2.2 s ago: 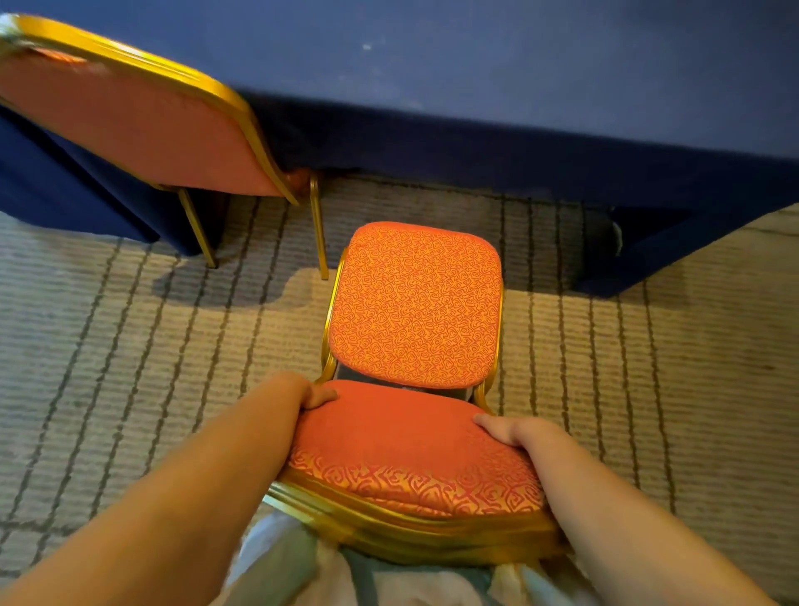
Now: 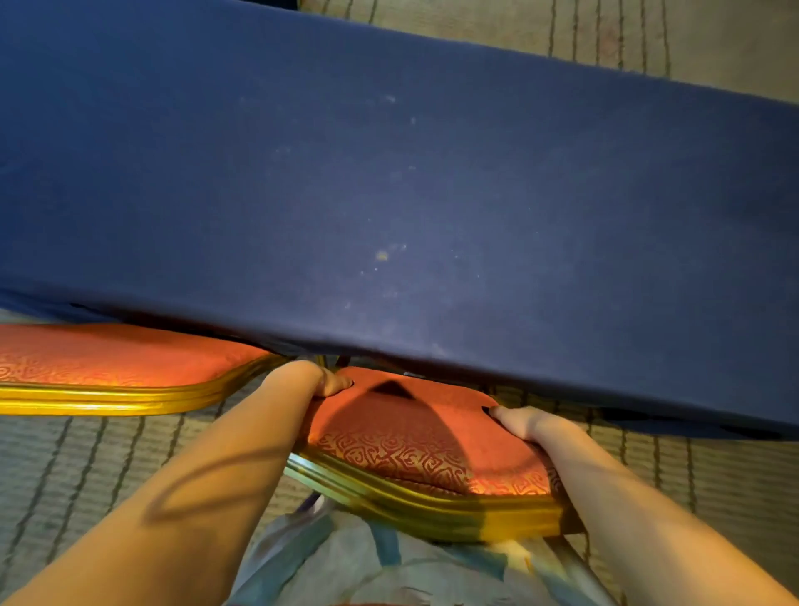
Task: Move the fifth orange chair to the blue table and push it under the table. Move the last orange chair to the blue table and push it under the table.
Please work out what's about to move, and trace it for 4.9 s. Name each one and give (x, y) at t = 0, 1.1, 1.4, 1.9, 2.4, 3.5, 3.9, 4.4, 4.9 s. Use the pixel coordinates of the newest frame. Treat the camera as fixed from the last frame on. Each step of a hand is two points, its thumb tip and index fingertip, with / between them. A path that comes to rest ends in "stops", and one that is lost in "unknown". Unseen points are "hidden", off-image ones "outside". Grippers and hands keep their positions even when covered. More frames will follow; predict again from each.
orange chair with gold frame: (424, 444) (435, 565) (435, 565) (435, 565) (435, 565) hidden hidden hidden hidden
left hand: (356, 380)/(329, 379) (405, 391)/(380, 412) (471, 410)/(452, 428) outside outside outside outside outside outside
right hand: (485, 406)/(507, 422) (494, 423)/(489, 424) (558, 458)/(547, 437) outside outside outside outside outside outside

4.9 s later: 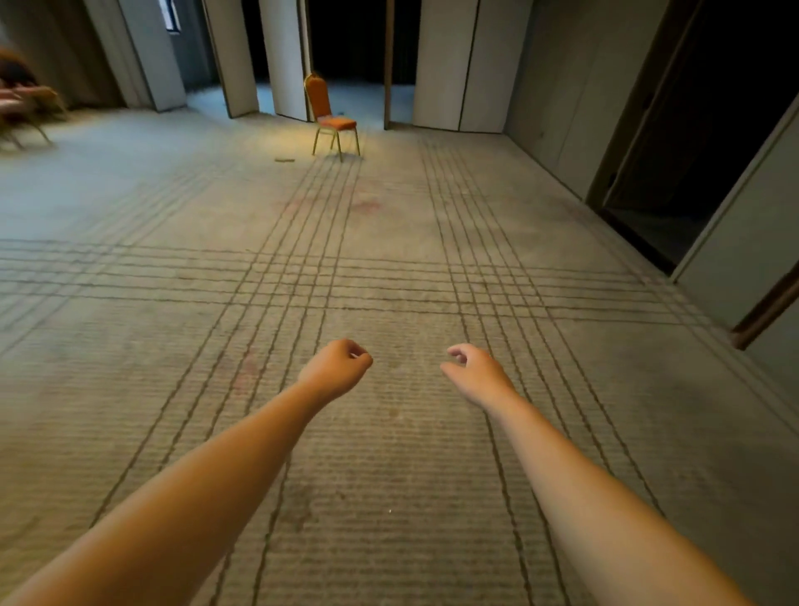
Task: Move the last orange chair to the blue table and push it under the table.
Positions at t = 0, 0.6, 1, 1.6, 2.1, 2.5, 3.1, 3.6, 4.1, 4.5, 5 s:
left hand: (371, 354)/(367, 356) (338, 204)/(335, 210) (337, 168)/(334, 174) (337, 135)/(334, 141) (341, 116)/(340, 121) (347, 112)/(345, 117) (358, 101)/(356, 105) (362, 94)/(360, 97) (367, 87)/(365, 90) (365, 85)/(364, 88) (361, 82)/(361, 83)
right hand: (439, 364)/(446, 353) (375, 203)/(378, 202) (367, 172)/(370, 174) (361, 136)/(364, 139) (361, 119)/(364, 122) (364, 114)/(366, 117) (371, 102)/(373, 105) (375, 94)/(377, 97) (378, 85)/(379, 88) (375, 84)/(376, 86) (370, 80)/(371, 82)

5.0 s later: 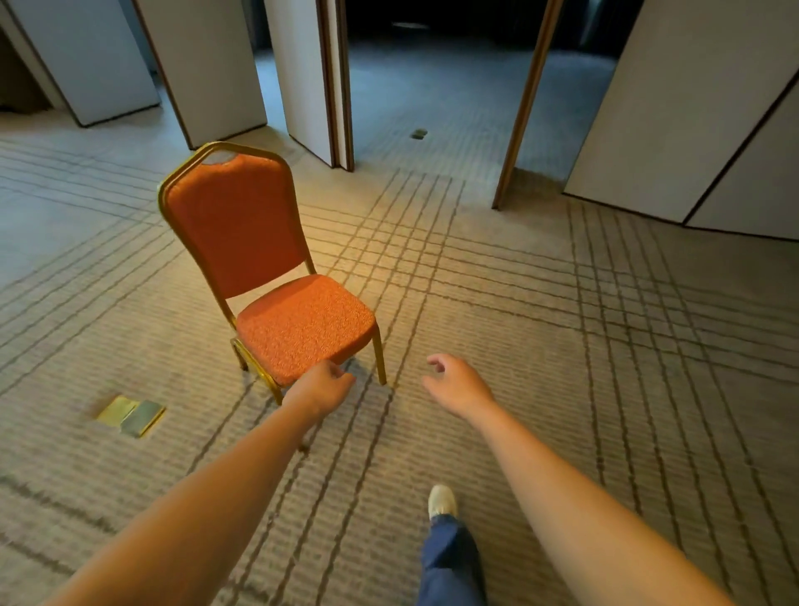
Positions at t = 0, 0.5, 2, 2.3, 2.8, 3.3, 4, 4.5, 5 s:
orange chair with gold frame: (282, 300) (282, 300) (282, 300) (282, 300) (288, 300) (289, 309) (286, 311) (281, 307) (265, 280)
left hand: (352, 373)/(346, 385) (355, 253)/(347, 263) (310, 268)/(316, 277) (312, 295)/(318, 309) (320, 339)/(332, 356) (314, 350)/(330, 358) (318, 357)/(332, 361) (311, 351)/(323, 353) (292, 322)/(308, 325)
right hand: (419, 374)/(426, 359) (398, 232)/(397, 230) (292, 229)/(284, 240) (289, 251)/(283, 262) (282, 281)/(274, 288) (261, 293)/(265, 297) (257, 295)/(269, 302) (248, 284)/(266, 298) (226, 253)/(245, 272)

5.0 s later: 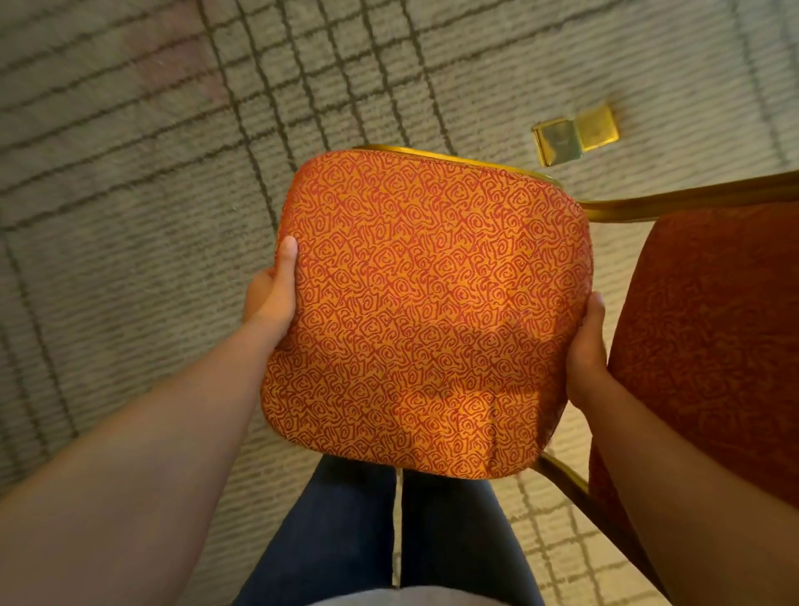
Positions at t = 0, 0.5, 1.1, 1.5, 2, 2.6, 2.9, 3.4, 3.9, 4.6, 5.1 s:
orange chair with gold frame: (499, 322) (537, 343) (579, 286) (605, 227) (552, 50) outside outside outside outside outside outside
left hand: (289, 237)/(306, 277) (214, 180)/(237, 249) (119, 85)/(197, 204) outside/(186, 152) outside outside outside outside outside unknown
right hand: (596, 286)/(549, 306) (673, 280)/(595, 302) outside/(633, 208) (794, 82)/(649, 152) outside/(619, 26) outside outside outside outside unknown

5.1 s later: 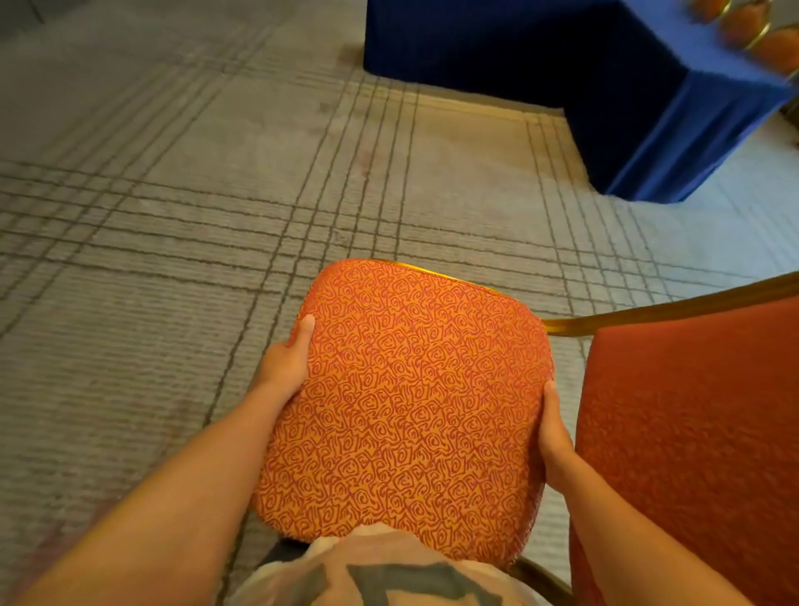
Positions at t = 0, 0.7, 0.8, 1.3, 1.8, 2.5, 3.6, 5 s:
orange chair with gold frame: (481, 415) (392, 173) (389, 144) (374, 94) (346, 29) outside outside outside
left hand: (311, 316)/(304, 358) (263, 118)/(262, 164) (264, 91)/(262, 137) (271, 47)/(267, 88) outside/(258, 11) outside outside outside
right hand: (550, 382)/(516, 406) (428, 127)/(421, 168) (421, 98)/(415, 143) (403, 76)/(397, 106) (373, 5)/(371, 48) outside outside outside

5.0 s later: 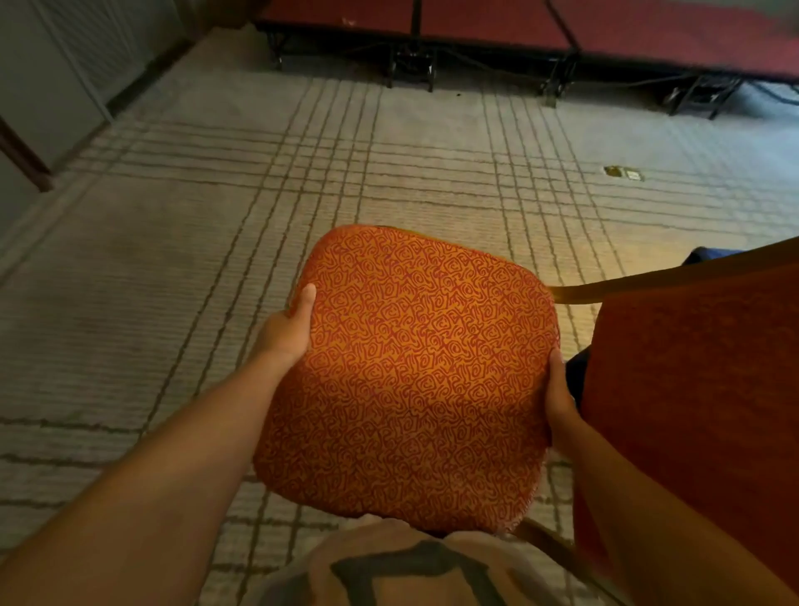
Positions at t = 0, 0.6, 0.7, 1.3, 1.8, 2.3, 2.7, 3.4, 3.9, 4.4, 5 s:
orange chair with gold frame: (484, 385) (485, 214) (488, 196) (541, 137) (614, 120) (674, 108) (715, 126) (773, 150) (759, 147) (748, 128) (726, 153)
left hand: (310, 286)/(303, 325) (383, 135)/(368, 171) (398, 118)/(383, 154) (495, 59)/(476, 91) (584, 53)/(564, 79) (688, 49)/(665, 72) (764, 78)/(732, 102) outside outside outside (785, 183)/(770, 214)
right hand: (553, 347)/(530, 367) (538, 188)/(518, 229) (539, 172)/(523, 213) (597, 117)/(577, 159) (665, 105)/(636, 157) (720, 106)/(690, 137) (750, 129)/(709, 174) (788, 148)/(745, 190) (735, 147)/(731, 167) (718, 115)/(699, 140) (698, 134)/(672, 159)

